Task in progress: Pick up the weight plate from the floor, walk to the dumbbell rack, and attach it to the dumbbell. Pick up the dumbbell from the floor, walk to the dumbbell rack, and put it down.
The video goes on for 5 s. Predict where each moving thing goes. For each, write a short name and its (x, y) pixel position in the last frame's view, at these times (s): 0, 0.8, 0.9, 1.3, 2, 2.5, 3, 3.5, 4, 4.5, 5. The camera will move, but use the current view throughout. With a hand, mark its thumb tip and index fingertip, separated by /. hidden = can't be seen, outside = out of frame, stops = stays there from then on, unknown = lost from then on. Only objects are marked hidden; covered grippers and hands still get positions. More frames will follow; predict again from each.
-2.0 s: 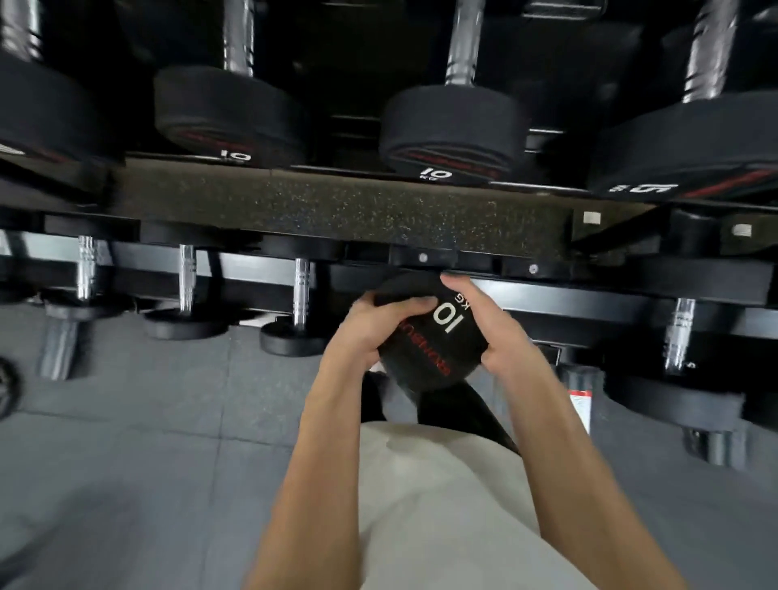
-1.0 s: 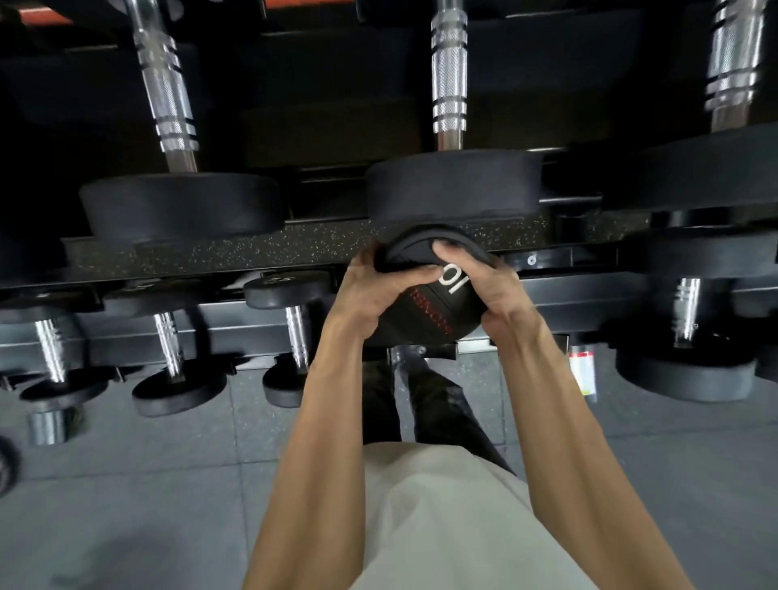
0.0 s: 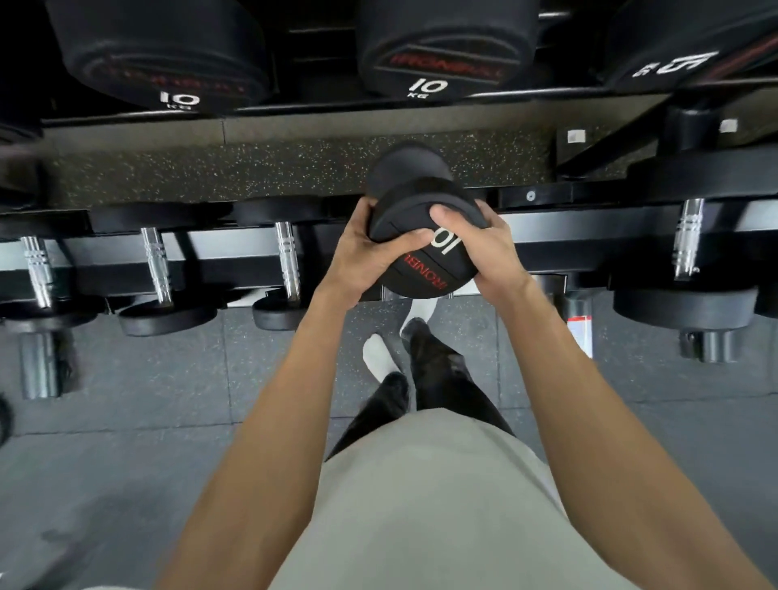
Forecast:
black 10 kg Ironbull dumbbell: (419, 219) (433, 278) (438, 276) (436, 246) (416, 221) (423, 254) (423, 261) (423, 265) (427, 266) (517, 344) hidden
left hand: (427, 240)/(399, 216) (436, 305)/(405, 268) (440, 298)/(407, 264) (437, 249)/(412, 220) (429, 287)/(401, 258) (427, 310)/(405, 282) (423, 314)/(404, 288) (419, 327)/(406, 299) (415, 332)/(408, 298) (641, 435)/(643, 413) outside
right hand: (430, 217)/(443, 212) (438, 289)/(452, 267) (441, 279)/(456, 259) (433, 226)/(456, 222) (426, 278)/(443, 249) (427, 310)/(440, 274) (428, 316)/(441, 280) (434, 330)/(439, 297) (436, 327)/(439, 293) (673, 454)/(691, 449) outside

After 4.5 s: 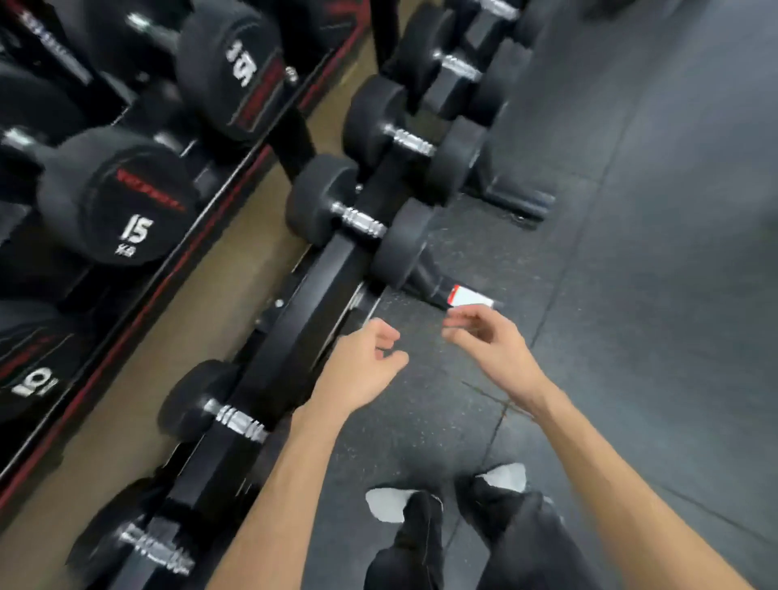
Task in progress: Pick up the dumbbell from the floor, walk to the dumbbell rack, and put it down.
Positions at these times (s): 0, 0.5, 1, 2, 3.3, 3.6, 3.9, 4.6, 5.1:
left hand: (404, 355)/(399, 339) outside outside unknown
right hand: (443, 336)/(445, 320) outside outside unknown

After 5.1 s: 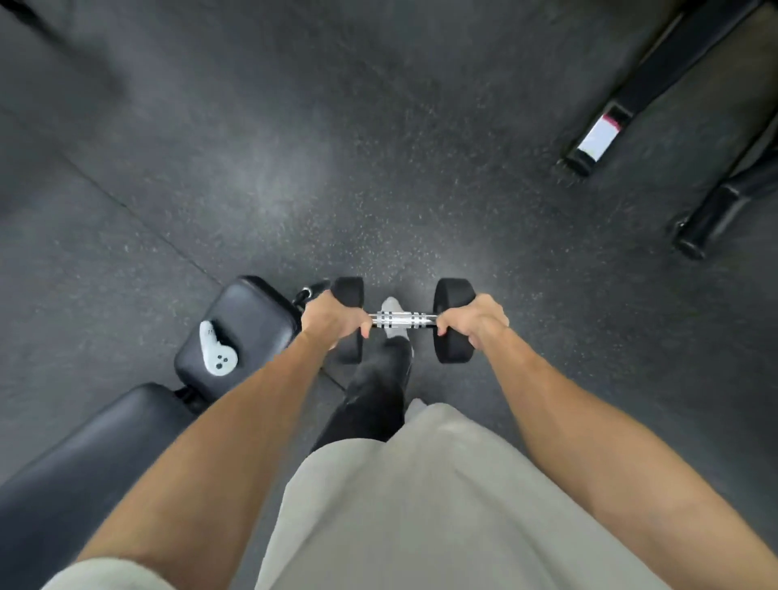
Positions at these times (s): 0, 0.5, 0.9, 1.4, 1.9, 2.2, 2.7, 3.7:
black dumbbell with chrome handle: (402, 320) (534, 101) outside outside outside outside outside outside
left hand: (370, 328)/(348, 315) (505, 90)/(481, 82) outside outside outside outside outside outside
right hand: (438, 327)/(460, 320) (570, 111)/(589, 120) outside outside outside outside outside outside

